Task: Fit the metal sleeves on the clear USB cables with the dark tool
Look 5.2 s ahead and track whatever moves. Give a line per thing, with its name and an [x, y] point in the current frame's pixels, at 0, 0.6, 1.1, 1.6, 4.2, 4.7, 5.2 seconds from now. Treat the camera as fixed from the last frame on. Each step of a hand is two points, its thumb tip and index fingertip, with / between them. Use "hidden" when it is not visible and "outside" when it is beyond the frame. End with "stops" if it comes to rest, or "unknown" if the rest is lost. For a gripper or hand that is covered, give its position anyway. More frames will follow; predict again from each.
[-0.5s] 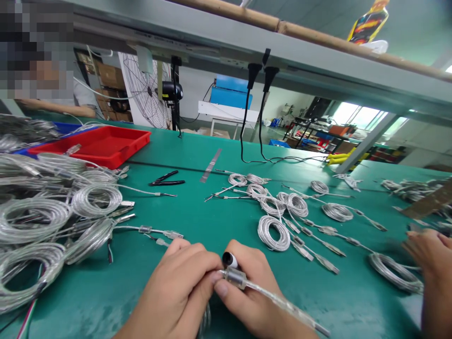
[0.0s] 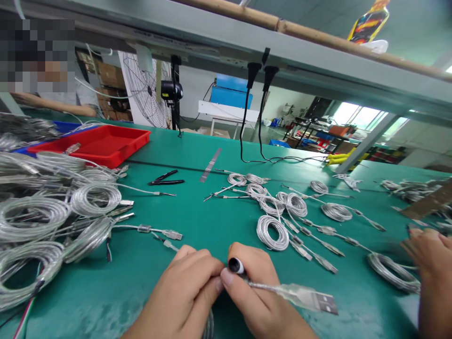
dark marker-like tool with white band: [236, 266] [226, 262] [233, 265] [233, 265] hidden [228, 249] [234, 253]
coiled clear USB cable: [247, 283] [233, 279] [229, 282] [230, 282] hidden hidden hidden
coiled clear USB cable: [273, 233] [273, 233] [273, 233] [273, 233] [273, 233] [273, 233] [230, 241]
left hand: [219, 273]/[218, 300] [225, 270]/[215, 300] [212, 271]/[216, 292] [211, 272]/[218, 290] unknown
right hand: [226, 263]/[222, 285] [216, 264]/[218, 286] [214, 275]/[221, 285] [218, 269]/[222, 285] unknown

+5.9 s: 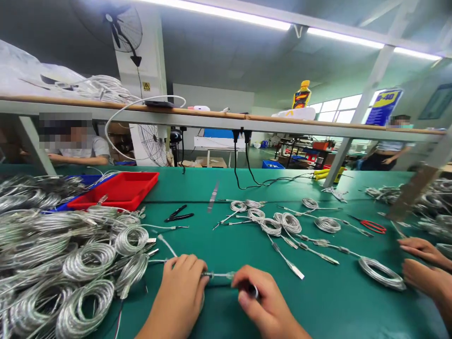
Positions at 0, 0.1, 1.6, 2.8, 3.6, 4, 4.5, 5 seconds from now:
dark marker-like tool with white band: [252, 291] [241, 302] [228, 285] [230, 293] [229, 289] [229, 288] [226, 287] [228, 291]
coiled clear USB cable: [208, 277] [200, 274] [227, 293] [232, 298] stops
left hand: [203, 274]/[209, 279] [199, 270]/[205, 273] [216, 296]/[218, 312] [216, 301]/[223, 305] [215, 290]/[223, 299] [210, 293]/[224, 298] [213, 293]/[216, 312] [212, 294]/[218, 311]
right hand: [232, 289]/[231, 293] [222, 304]/[223, 304] [219, 305]/[226, 300] [218, 308]/[231, 310] [216, 301]/[219, 301] [218, 300]/[228, 309] [217, 296]/[226, 304] [215, 286]/[218, 286]

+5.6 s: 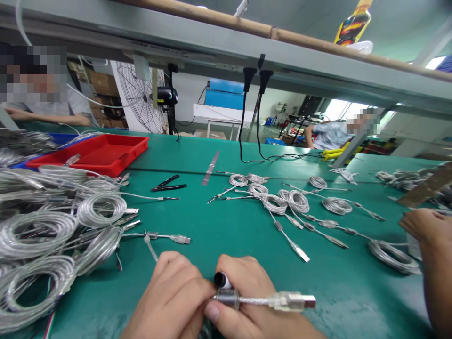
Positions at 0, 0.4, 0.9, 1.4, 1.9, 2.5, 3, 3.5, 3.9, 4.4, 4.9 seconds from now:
dark marker-like tool with white band: [222, 281] [222, 284] [220, 284] [226, 276] [220, 280] [218, 280] [222, 266] [222, 258] [219, 273] [219, 276] [221, 280]
coiled clear USB cable: [226, 299] [224, 303] [223, 301] [226, 295] [228, 296] [225, 295] [230, 279] [231, 267] [225, 289] [225, 293] [225, 297]
left hand: [199, 290]/[205, 315] [211, 291]/[207, 313] [212, 292]/[206, 315] [211, 285]/[211, 301] [208, 288]/[209, 315] [207, 287]/[208, 317] [204, 286]/[211, 285] unknown
right hand: [216, 286]/[227, 291] [201, 309]/[221, 303] [203, 302]/[222, 304] [209, 285]/[226, 296] [205, 292]/[228, 298] [199, 294]/[226, 299] [209, 275]/[229, 287] [213, 256]/[228, 282] [200, 291]/[224, 294] [202, 297]/[225, 298] [201, 300]/[228, 302]

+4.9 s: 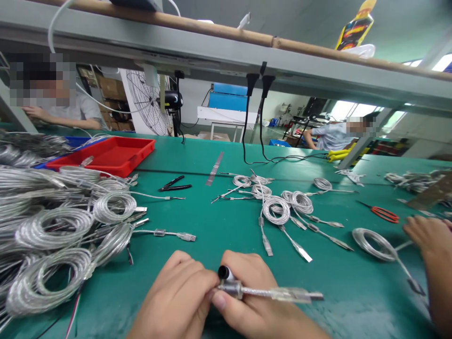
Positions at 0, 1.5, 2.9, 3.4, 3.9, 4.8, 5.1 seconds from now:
dark marker-like tool with white band: [225, 273] hidden [220, 268] [221, 271] [234, 266] stops
coiled clear USB cable: [230, 288] hidden [206, 260] [206, 263] [224, 282] stops

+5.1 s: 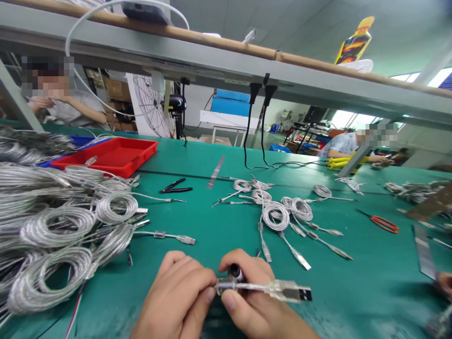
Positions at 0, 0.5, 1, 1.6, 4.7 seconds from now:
dark marker-like tool with white band: [235, 271] [223, 279] [225, 273] [225, 284] [227, 259]
coiled clear USB cable: [223, 287] [226, 295] [227, 284] [217, 273] hidden
coiled clear USB cable: [275, 217] [275, 217] [275, 217] [275, 217] [218, 252]
left hand: [205, 282]/[214, 296] [206, 288]/[214, 307] [205, 281]/[216, 292] [204, 273]/[208, 287] unknown
right hand: [218, 296]/[220, 280] [210, 305]/[218, 299] [216, 285]/[224, 295] [202, 298]/[219, 290] [235, 273]/[215, 255]

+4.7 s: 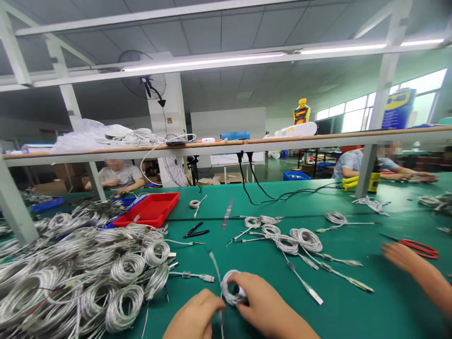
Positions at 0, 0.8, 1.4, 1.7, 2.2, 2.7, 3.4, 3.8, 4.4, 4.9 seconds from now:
dark marker-like tool with white band: [239, 291] [240, 302] [227, 291] [222, 290] [227, 302] [229, 303] [228, 304] [226, 302] [234, 318] [234, 299]
coiled clear USB cable: [232, 286] [215, 281] [213, 284] [208, 276] [213, 284] [214, 287] [214, 287] [211, 285] [218, 291] [213, 282]
right hand: [247, 304]/[229, 288] [233, 308]/[221, 296] [225, 300]/[223, 308] [221, 297]/[217, 307] [217, 315]/[230, 324] [215, 317]/[232, 325] [215, 315]/[230, 325] [214, 321]/[222, 318] [218, 312]/[232, 326] [218, 308]/[232, 321]

